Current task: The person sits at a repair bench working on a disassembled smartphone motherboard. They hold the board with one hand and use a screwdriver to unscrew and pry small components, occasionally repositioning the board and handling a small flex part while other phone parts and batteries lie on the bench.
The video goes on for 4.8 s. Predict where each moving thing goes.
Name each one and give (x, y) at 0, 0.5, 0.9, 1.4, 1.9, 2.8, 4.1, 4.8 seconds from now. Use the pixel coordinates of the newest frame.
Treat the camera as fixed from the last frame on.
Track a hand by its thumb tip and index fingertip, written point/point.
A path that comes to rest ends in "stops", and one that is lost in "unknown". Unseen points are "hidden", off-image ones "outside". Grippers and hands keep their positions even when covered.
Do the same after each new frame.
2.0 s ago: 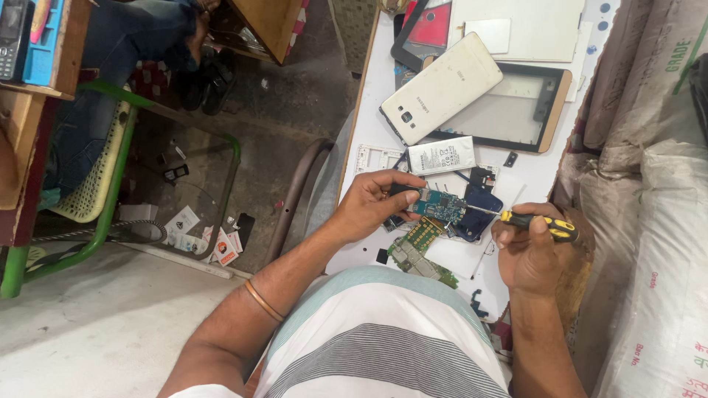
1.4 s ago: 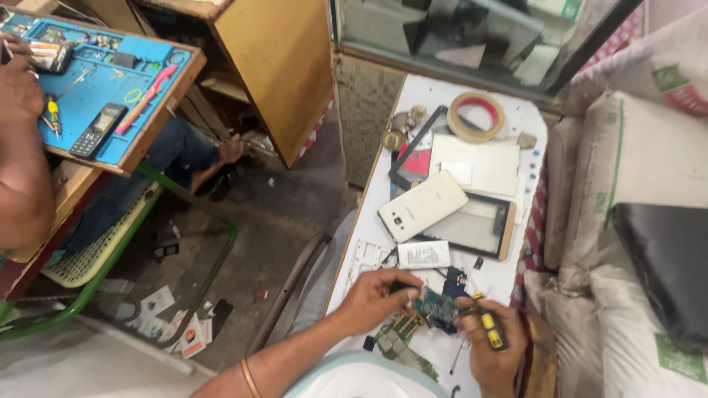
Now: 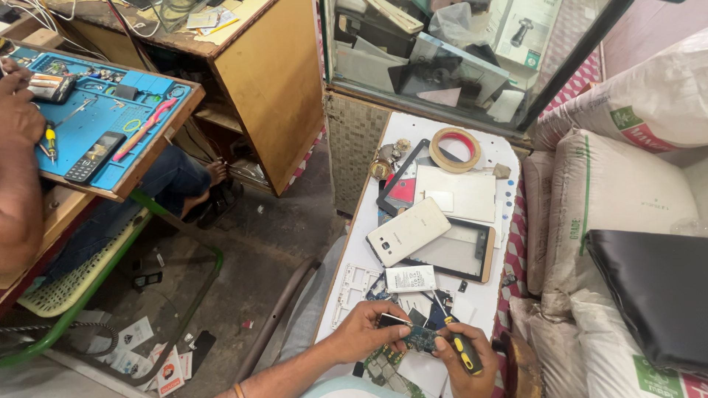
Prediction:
blue circuit board with small attached screen: (415, 336) (401, 299) (400, 301) (401, 300) (399, 303) (398, 300) (403, 301) hidden
yellow and black screwdriver: (456, 335) (461, 334) (458, 334) (458, 333) (458, 333) (461, 333) (427, 343) (427, 340)
left hand: (405, 330)/(409, 326) (389, 300)/(392, 292) (388, 300)/(392, 293) (389, 300)/(392, 293) (389, 299)/(393, 289) (389, 297)/(394, 287) (390, 306)/(398, 290) unknown
right hand: (440, 337)/(450, 323) (447, 334)/(455, 320) (445, 334)/(452, 321) (445, 332)/(452, 320) (444, 332)/(452, 319) (448, 334)/(458, 319) (419, 351)/(429, 327) (420, 349)/(428, 327)

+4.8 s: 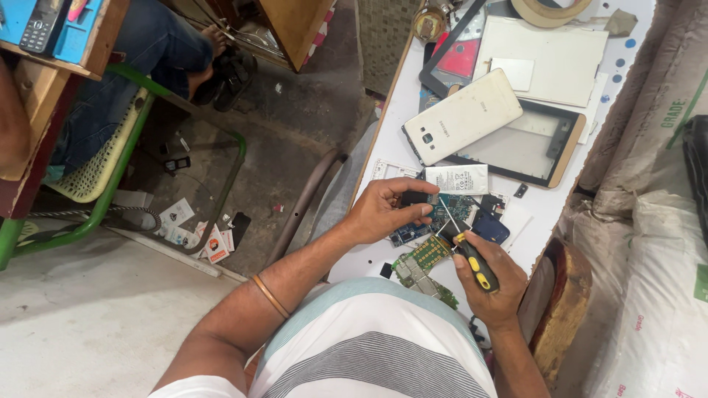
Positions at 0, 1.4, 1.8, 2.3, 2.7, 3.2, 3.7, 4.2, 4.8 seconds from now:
blue circuit board with small attached screen: hidden (440, 200) (439, 202) (439, 199) (439, 197) (439, 200) (440, 197) (451, 233) (456, 237)
yellow and black screwdriver: (466, 248) (480, 251) (485, 249) (493, 256) (509, 252) (484, 248) (505, 249) (500, 239) (497, 239)
right hand: (457, 256)/(469, 234) (473, 256)/(482, 237) (477, 255)/(488, 235) (488, 257)/(493, 241) (503, 254)/(511, 240) (474, 255)/(484, 238) (495, 255)/(508, 238) (463, 258)/(496, 236) (462, 260)/(492, 235)

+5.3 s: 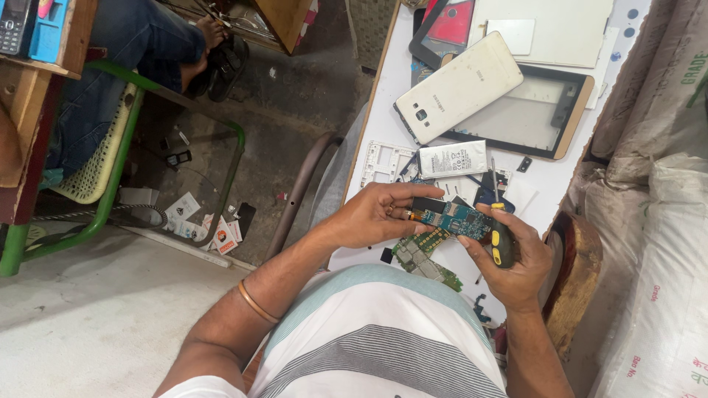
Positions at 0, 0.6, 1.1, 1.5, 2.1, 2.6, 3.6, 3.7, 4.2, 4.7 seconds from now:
blue circuit board with small attached screen: (455, 218) (448, 219) (448, 220) (447, 220) (447, 218) (445, 189) (444, 191) (444, 190) (442, 187) (442, 183)
yellow and black screwdriver: (499, 216) (489, 219) (487, 219) (485, 219) (486, 218) (506, 231) (470, 230) (471, 227) (512, 216) (501, 218)
left hand: (419, 233)/(441, 195) (414, 231)/(439, 199) (423, 223)/(440, 201) (420, 220)/(436, 202) (422, 217)/(439, 201) (416, 196)/(430, 175) (416, 195)/(430, 176) (416, 195)/(430, 175) (416, 190)/(429, 171) (417, 189)/(431, 168)
right hand: (463, 241)/(494, 212) (457, 243)/(484, 213) (456, 243)/(481, 212) (454, 242)/(478, 211) (455, 239)/(478, 210) (491, 236)/(508, 219) (462, 236)/(473, 215) (462, 235)/(472, 214) (506, 220)/(513, 204) (494, 221)/(504, 203)

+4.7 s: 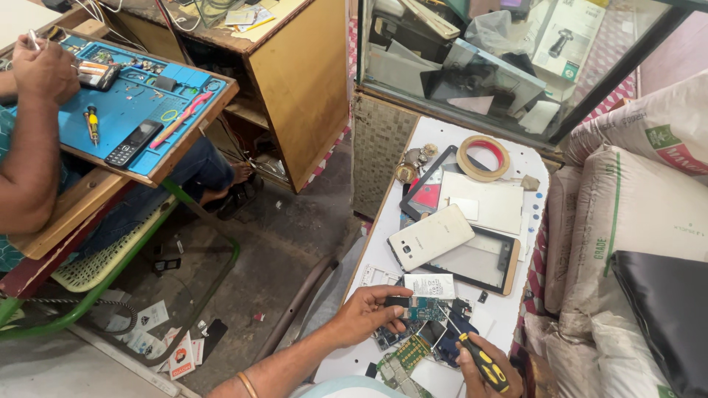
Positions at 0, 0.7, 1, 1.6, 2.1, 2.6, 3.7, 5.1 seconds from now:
blue circuit board with small attached screen: (420, 307) (421, 307) (421, 310) (419, 309) (421, 312) (413, 311) (407, 312) (416, 308)
yellow and black screwdriver: (470, 347) (459, 346) (472, 349) (472, 352) (492, 350) (489, 353) (488, 355) (469, 357)
left hand: (400, 311)/(411, 294) (402, 310)/(412, 306) (400, 316)/(409, 310) (399, 316)/(408, 298) (398, 316)/(409, 299) (392, 307)/(404, 295) (386, 303)/(399, 294) (395, 312)/(404, 294)
right hand: (464, 350)/(471, 333) (453, 350)/(460, 333) (462, 353)/(471, 336) (466, 355)/(474, 341) (492, 359)/(493, 342) (494, 360)/(490, 344) (495, 367)/(487, 349) (462, 361)/(467, 348)

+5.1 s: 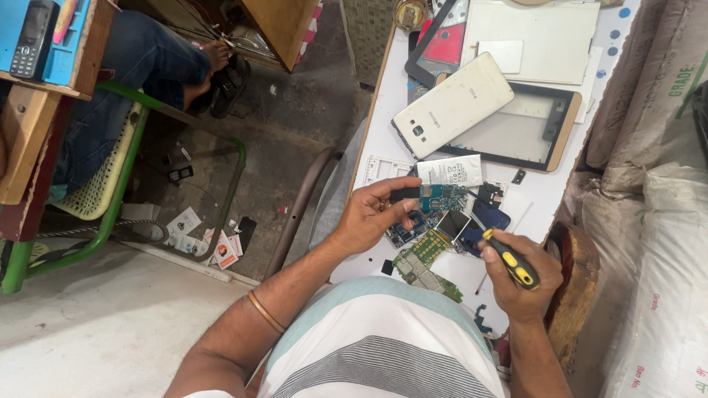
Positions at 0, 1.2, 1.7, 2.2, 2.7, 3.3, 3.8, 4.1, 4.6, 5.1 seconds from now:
blue circuit board with small attached screen: (435, 198) (437, 200) (438, 195) (459, 235) (457, 234) (460, 239) (459, 244) (454, 238) (451, 237) (456, 243)
yellow and black screwdriver: (498, 244) (484, 246) (499, 231) (500, 223) (484, 224) (474, 228) (478, 233) (474, 231) (475, 232) (492, 222)
left hand: (410, 206)/(419, 184) (413, 210)/(421, 187) (414, 200)/(422, 179) (437, 234)/(454, 218) (443, 226)/(454, 199) (449, 250)/(456, 224) (448, 252)/(455, 227) (447, 248)/(459, 223) (446, 236)/(447, 233) (469, 231)/(469, 208)
right hand: (489, 249)/(496, 235) (476, 248)/(482, 233) (489, 222)/(502, 202) (475, 210)/(494, 189) (442, 227)/(471, 196) (450, 238)/(465, 206) (449, 243)/(468, 215) (452, 245)/(466, 220) (449, 245)/(469, 220) (469, 235)/(487, 214)

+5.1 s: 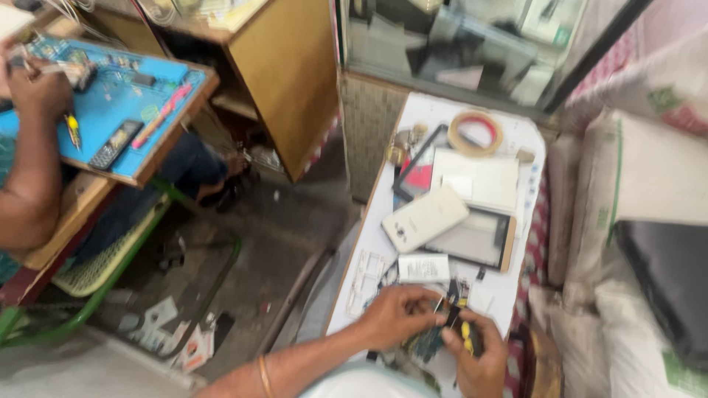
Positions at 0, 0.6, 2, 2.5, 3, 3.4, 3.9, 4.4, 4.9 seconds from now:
yellow and black screwdriver: (465, 318) (480, 316) (472, 319) stops
left hand: (442, 320)/(443, 300) (444, 328)/(450, 310) (430, 319)/(435, 295) (434, 326)/(439, 303) (431, 311)/(435, 304) (429, 307)/(433, 303) (431, 304)/(434, 303) (432, 305)/(433, 305) (437, 326)/(441, 320)
right hand: (445, 331)/(460, 311) (460, 338)/(481, 320) (454, 343)/(470, 320) (453, 341)/(470, 322) (450, 344)/(468, 328) (446, 346)/(465, 329) (446, 345)/(464, 329) (446, 345)/(465, 329) (452, 342)/(468, 324)

